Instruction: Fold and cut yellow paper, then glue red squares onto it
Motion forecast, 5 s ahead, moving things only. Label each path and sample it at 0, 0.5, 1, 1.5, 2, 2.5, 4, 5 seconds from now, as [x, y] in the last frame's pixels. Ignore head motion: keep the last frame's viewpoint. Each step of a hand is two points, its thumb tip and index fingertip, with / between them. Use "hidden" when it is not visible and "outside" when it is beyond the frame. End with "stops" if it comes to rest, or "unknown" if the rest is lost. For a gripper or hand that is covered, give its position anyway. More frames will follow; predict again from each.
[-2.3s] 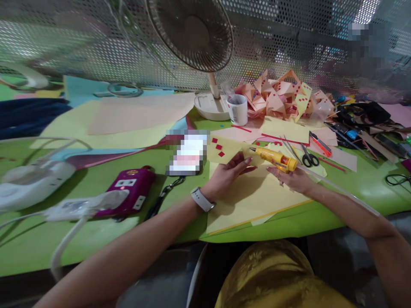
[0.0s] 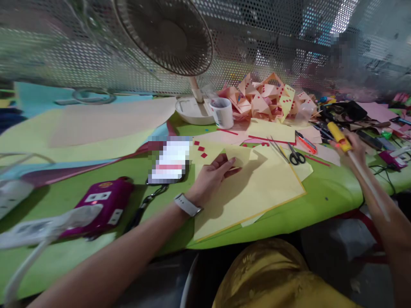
metal tweezers: [278, 150] [278, 150] [278, 150] [278, 150] [286, 139] [284, 125] [260, 138] [262, 139]

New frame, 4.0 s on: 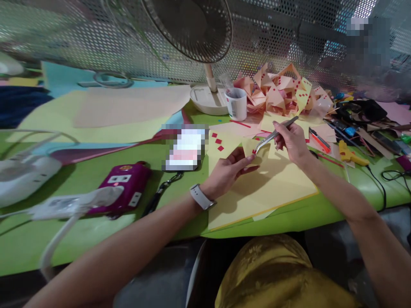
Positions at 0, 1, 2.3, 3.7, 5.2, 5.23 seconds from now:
left hand: [254, 157]/[247, 157] [255, 157]/[242, 157] [257, 161]/[255, 152] [256, 155]/[256, 155] stops
right hand: [271, 119]/[278, 131] [276, 122]/[280, 122] [281, 121]/[283, 121] [279, 124]/[282, 125] [261, 143]/[261, 144] [258, 146]/[260, 146]

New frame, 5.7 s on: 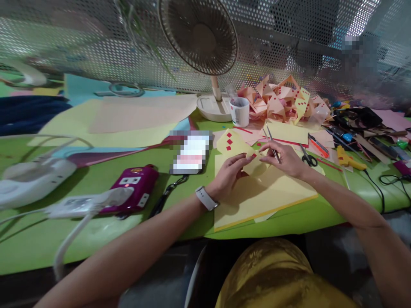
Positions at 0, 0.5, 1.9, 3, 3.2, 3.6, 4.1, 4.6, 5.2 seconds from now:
yellow hot glue gun: [344, 157] [344, 157] [358, 134] [276, 161] stops
metal tweezers: [273, 145] [284, 142] [292, 155] stops
small red paper square: [254, 154] [252, 152] [247, 146] stops
right hand: [258, 159]/[259, 154] [277, 153]/[273, 151] [343, 144]/[342, 140] [269, 173]/[274, 171] [269, 174]/[275, 173] [270, 173]/[276, 173] [270, 174]/[273, 171] [270, 175]/[275, 172] [270, 175]/[276, 174]

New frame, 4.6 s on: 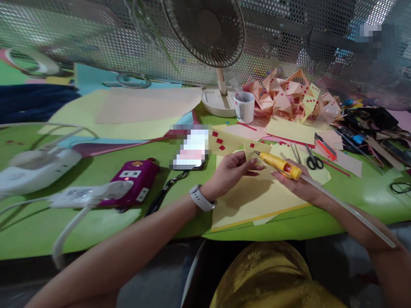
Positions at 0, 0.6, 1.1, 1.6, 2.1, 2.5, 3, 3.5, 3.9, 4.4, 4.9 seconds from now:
yellow hot glue gun: [279, 164] [279, 164] [279, 164] [279, 165] [312, 161] [340, 158] [353, 156] [344, 155] [353, 160] stops
metal tweezers: [295, 153] [295, 153] [295, 153] [295, 153] [295, 153] [295, 153] [295, 153] [295, 153] [295, 153] [305, 154] [309, 153]
small red paper square: [252, 145] [252, 145] [252, 146] [252, 146] [251, 145] [251, 144] [252, 145] [249, 143] [247, 141] stops
left hand: [261, 159]/[257, 161] [262, 159]/[256, 163] [262, 160]/[254, 165] [262, 160]/[249, 166] [261, 159]/[246, 166] [260, 159]/[254, 164] [262, 160]/[252, 164] [259, 158]/[254, 160] [258, 156]/[254, 158] stops
right hand: [273, 176]/[278, 174] [273, 176]/[279, 175] [272, 176]/[282, 177] [272, 177]/[284, 177] [291, 169]/[293, 164] unknown

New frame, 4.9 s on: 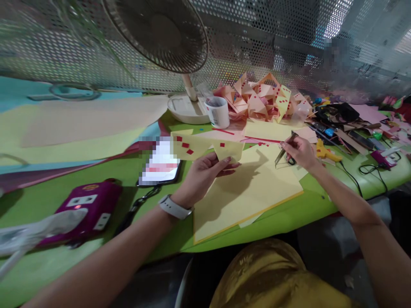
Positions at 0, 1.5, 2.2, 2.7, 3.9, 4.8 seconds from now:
metal tweezers: [285, 149] [283, 137] [282, 137] [284, 136] [280, 135] [279, 135]
folded yellow paper with red squares: [207, 147] [209, 148] [210, 148] [211, 148] [218, 152] [218, 151]
small red paper square: [222, 145] [224, 146] [224, 146] [226, 148] [231, 152] [232, 153]
left hand: [235, 158]/[233, 160] [236, 159]/[234, 162] [236, 159]/[235, 161] [237, 160]/[235, 163] [242, 164]/[238, 167] [242, 164]/[238, 167]
right hand: [280, 143]/[285, 146] [282, 127]/[285, 134] [282, 129]/[283, 133] [283, 128]/[285, 134] [277, 126]/[277, 136] [276, 125]/[277, 135]

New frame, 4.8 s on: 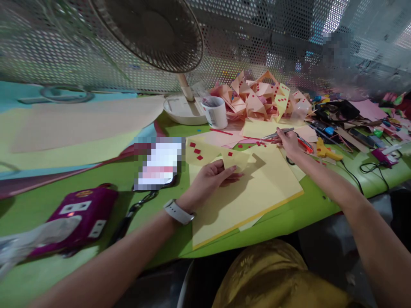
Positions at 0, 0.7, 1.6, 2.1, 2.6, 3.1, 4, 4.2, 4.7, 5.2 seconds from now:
metal tweezers: [278, 134] [277, 134] [276, 131] [256, 147] [261, 148] [259, 150] [261, 148] [262, 147] stops
small red paper square: hidden hidden [256, 138] [234, 161] [237, 164] stops
right hand: [275, 125]/[276, 134] [276, 123]/[277, 133] [279, 118]/[278, 129] [258, 136]/[259, 144] [261, 137]/[264, 146] [259, 139]/[260, 147] [261, 139]/[263, 143] [260, 138]/[262, 141] [258, 136]/[261, 139] [257, 137]/[260, 140]

